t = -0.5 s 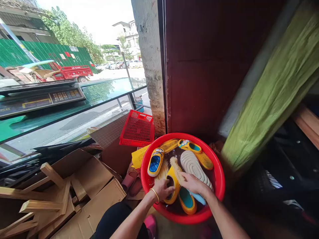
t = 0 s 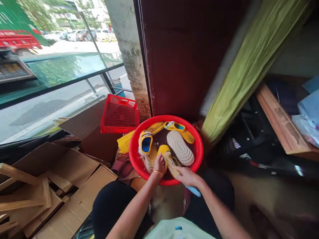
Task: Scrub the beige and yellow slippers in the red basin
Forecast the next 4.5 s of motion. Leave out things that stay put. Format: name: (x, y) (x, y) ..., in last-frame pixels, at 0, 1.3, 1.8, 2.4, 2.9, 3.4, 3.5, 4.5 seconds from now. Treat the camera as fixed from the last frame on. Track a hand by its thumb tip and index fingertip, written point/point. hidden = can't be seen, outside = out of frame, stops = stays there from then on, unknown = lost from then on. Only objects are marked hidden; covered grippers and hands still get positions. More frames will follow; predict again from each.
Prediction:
scrub brush with blue handle: (179, 176) (167, 145) (172, 146) (176, 134) (164, 142) (157, 147) (157, 147) (160, 147)
yellow slipper: (164, 158) hidden hidden (157, 137) (152, 140) (145, 136) (144, 136) hidden
right hand: (178, 178)/(172, 169) (171, 154)/(166, 146) (168, 146)/(167, 139) (167, 148)/(175, 136) (163, 154)/(166, 141) (164, 157)/(159, 150) stops

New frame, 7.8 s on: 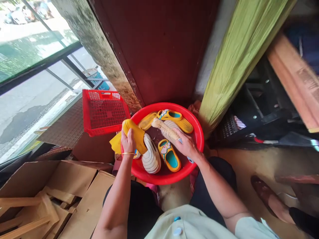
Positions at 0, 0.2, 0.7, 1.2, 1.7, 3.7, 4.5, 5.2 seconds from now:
scrub brush with blue handle: (169, 133) (173, 129) (173, 129) (175, 131) (172, 138) (191, 127) (196, 121) (194, 121)
yellow slipper: (135, 135) (141, 134) (163, 133) stops
yellow slipper with teal insole: (169, 155) (169, 155) (174, 156) (165, 156) (150, 153) (144, 137) (152, 129) (152, 129)
left hand: (131, 130)/(129, 124) (136, 128)/(138, 127) (171, 156)/(167, 144) (158, 148)/(164, 139) (145, 149)/(156, 143) (142, 138)/(139, 130) (196, 138)/(193, 129) (189, 131)/(183, 128)
right hand: (178, 141)/(174, 127) (179, 138)/(177, 124) (181, 137)/(179, 123) (181, 137)/(179, 125) (180, 144)/(172, 135) (192, 130)/(191, 119) (200, 125)/(199, 114) (198, 126)/(194, 115)

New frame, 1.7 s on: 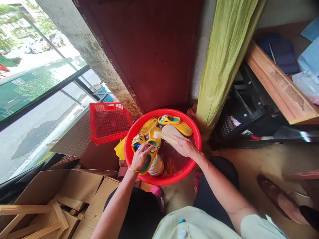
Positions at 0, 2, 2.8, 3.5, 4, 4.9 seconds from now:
scrub brush with blue handle: (169, 140) (187, 129) (190, 123) (188, 123) (171, 129) (168, 128)
yellow slipper with teal insole: (150, 155) (143, 141) (148, 131) stops
yellow slipper: (184, 129) (184, 129) (184, 129) (181, 128) (164, 134) (155, 141)
left hand: (145, 153)/(155, 147) (143, 143)/(139, 135) (193, 139)/(190, 131) (187, 133)/(181, 131) (161, 138)/(163, 137) (156, 152)/(144, 137)
right hand: (177, 145)/(170, 137) (188, 132)/(187, 122) (194, 126)/(192, 117) (192, 127)/(188, 117) (177, 136)/(172, 125) (173, 136)/(169, 129)

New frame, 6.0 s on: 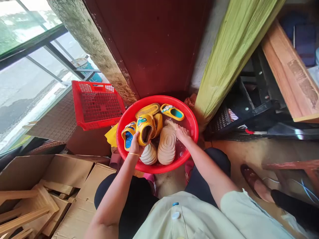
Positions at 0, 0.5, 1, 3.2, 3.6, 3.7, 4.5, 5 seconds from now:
scrub brush with blue handle: (177, 129) (150, 132) (146, 134) (146, 143) (172, 117) (173, 120) (158, 130) (169, 127)
yellow slipper: (145, 129) (149, 130) hidden (147, 135) (144, 126) (147, 128) (152, 126) (152, 126)
beige clog: (149, 153) (149, 153) (149, 153) (149, 153) (149, 153) (149, 153) (148, 149) (141, 140)
right hand: (178, 130)/(176, 126) (161, 135)/(157, 128) (158, 140)/(155, 132) (156, 146)/(151, 138) (175, 121)/(175, 115) (177, 123)/(176, 116) (166, 135)/(163, 128) (174, 131)/(173, 126)

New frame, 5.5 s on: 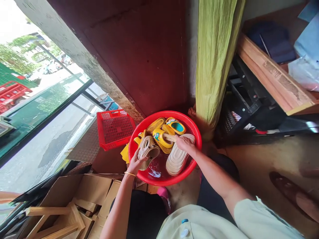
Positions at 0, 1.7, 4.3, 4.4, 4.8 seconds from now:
scrub brush with blue handle: (173, 139) (165, 136) (150, 160) (156, 144) (160, 136)
beige clog: (148, 152) (151, 156) hidden (139, 149) (141, 152)
left hand: (147, 156)/(142, 146) (154, 162)/(147, 152) unknown
right hand: (178, 141)/(176, 137) (169, 140)/(166, 135) (159, 156)/(155, 149) (162, 150)/(160, 144) (166, 143)/(164, 138)

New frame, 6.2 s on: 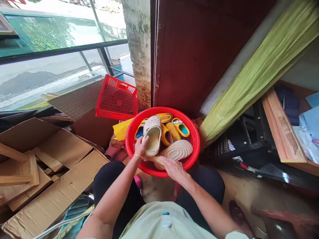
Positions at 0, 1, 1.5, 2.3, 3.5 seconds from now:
scrub brush with blue handle: (157, 160) (185, 126) (190, 125) (165, 130) (178, 123)
beige clog: (152, 135) (155, 128) stops
beige clog: (175, 152) (176, 150) (170, 142) (158, 134) (157, 139)
left hand: (148, 136)/(147, 136) (174, 164)/(172, 146) (166, 148)/(166, 135) (152, 133)/(156, 135) (151, 142)/(152, 133)
right hand: (167, 166)/(161, 158) (187, 130)/(186, 128) (191, 129)/(190, 126) (172, 139)/(171, 129) (180, 134)/(182, 125)

